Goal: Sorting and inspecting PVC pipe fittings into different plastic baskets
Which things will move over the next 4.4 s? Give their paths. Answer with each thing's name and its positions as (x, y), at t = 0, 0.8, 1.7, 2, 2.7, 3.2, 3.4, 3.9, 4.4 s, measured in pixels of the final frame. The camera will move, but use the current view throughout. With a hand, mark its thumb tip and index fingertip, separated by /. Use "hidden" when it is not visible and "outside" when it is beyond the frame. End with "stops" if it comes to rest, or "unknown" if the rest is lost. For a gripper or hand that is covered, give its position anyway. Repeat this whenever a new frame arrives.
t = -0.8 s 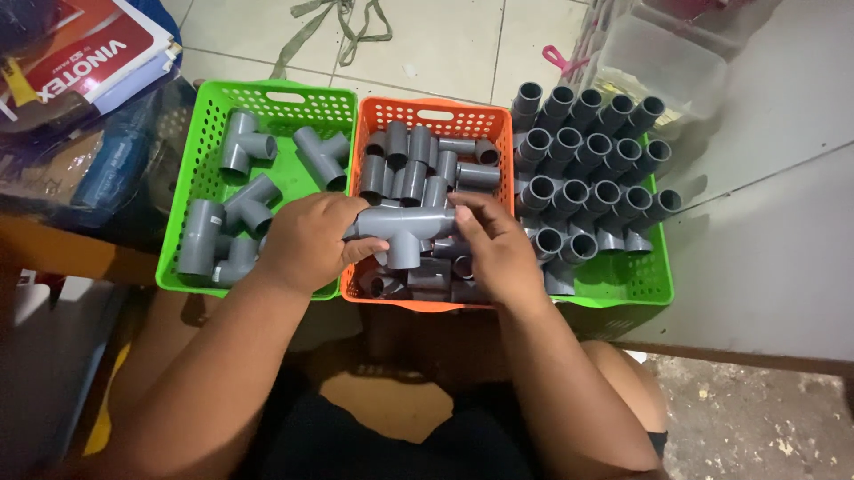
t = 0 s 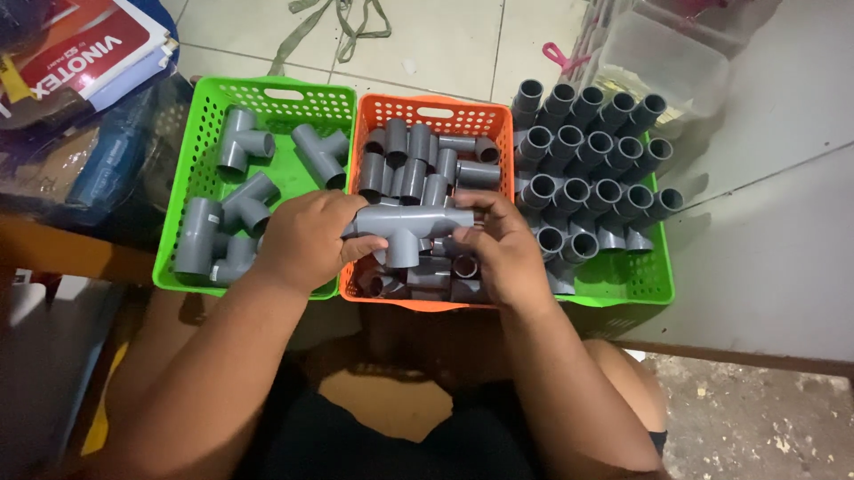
right hand: (457, 232)/(460, 199) (461, 219)/(443, 203) (463, 212)/(446, 200) (458, 218)/(456, 195) (459, 222)/(449, 199) (453, 235)/(446, 205) (454, 232)/(457, 195) (462, 211)/(449, 194) (464, 214)/(447, 201)

